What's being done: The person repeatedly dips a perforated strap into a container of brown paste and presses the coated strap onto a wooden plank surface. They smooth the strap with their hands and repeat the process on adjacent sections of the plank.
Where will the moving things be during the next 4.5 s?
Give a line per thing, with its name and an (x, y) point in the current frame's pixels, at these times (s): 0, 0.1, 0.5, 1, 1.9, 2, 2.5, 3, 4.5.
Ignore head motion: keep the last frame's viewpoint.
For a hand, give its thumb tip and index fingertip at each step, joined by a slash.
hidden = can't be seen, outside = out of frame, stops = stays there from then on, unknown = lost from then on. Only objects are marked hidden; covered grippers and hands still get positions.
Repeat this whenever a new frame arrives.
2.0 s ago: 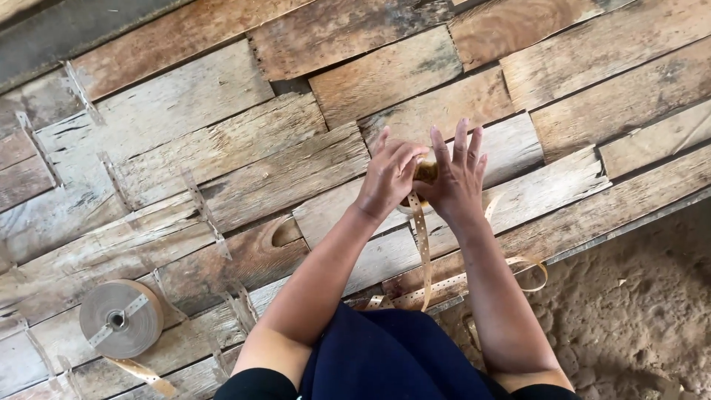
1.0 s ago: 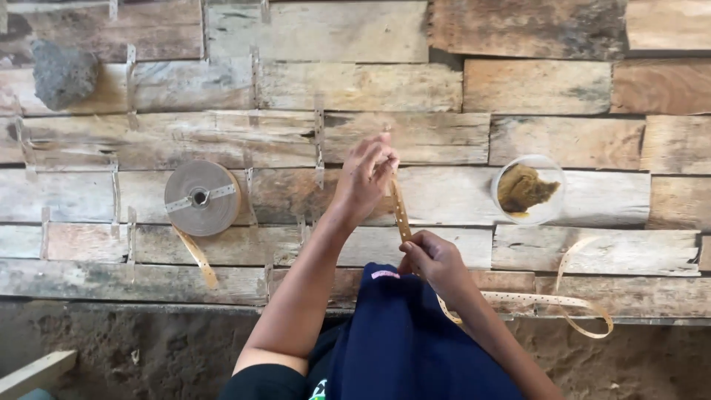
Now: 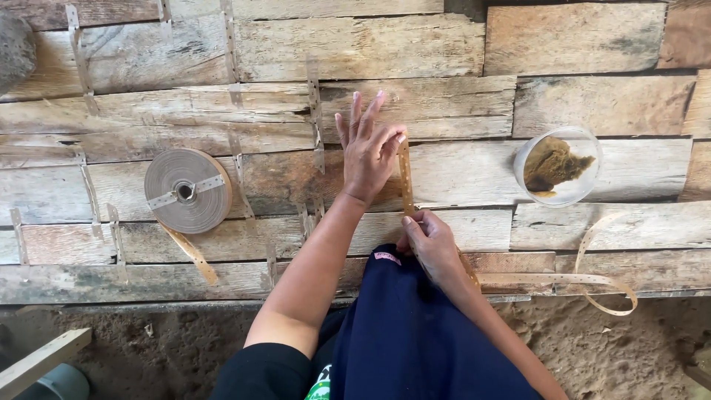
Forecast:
perforated brown paper strap: (408, 194) (410, 192) (425, 230) (399, 236) (398, 234) (398, 234) (398, 237) (395, 209) (406, 189)
left hand: (405, 134)/(405, 128) (397, 132)/(400, 128) (330, 194)/(336, 192) (378, 208)/(381, 204) (378, 203)/(382, 200) (378, 202)/(382, 200) (374, 198)/(378, 197) (395, 183)/(402, 177) (408, 130)/(404, 129)
right hand: (405, 219)/(404, 225) (402, 220)/(409, 220) (440, 177)/(428, 209) (389, 175)/(402, 160) (389, 170)/(400, 160) (388, 171)/(400, 160) (399, 177)/(402, 170) (393, 231)/(389, 225) (403, 214)/(400, 217)

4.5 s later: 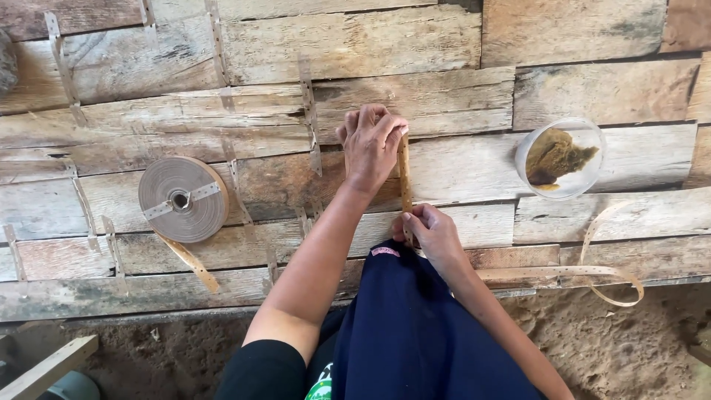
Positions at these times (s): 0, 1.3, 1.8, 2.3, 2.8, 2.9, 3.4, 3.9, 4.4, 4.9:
perforated brown paper strap: (405, 189) (405, 193) (405, 199) (406, 207) (408, 211) (408, 210) (409, 216) (408, 210) (439, 260) (433, 227)
left hand: (406, 129)/(401, 128) (412, 163)/(411, 131) (413, 183)/(410, 132) (415, 194)/(410, 132) (416, 184)/(416, 152) (415, 190)/(417, 169) (415, 207)/(416, 168) (416, 231)/(416, 171) (415, 226)/(412, 168) (414, 228)/(405, 161)
right hand: (404, 214)/(401, 216) (397, 212)/(395, 222) (398, 210)/(398, 224) (402, 222)/(401, 227) (405, 223)/(401, 236) (406, 222)/(403, 237) (402, 229)/(402, 239) (407, 232)/(403, 241) (426, 183)/(448, 174) (388, 139)/(442, 107)

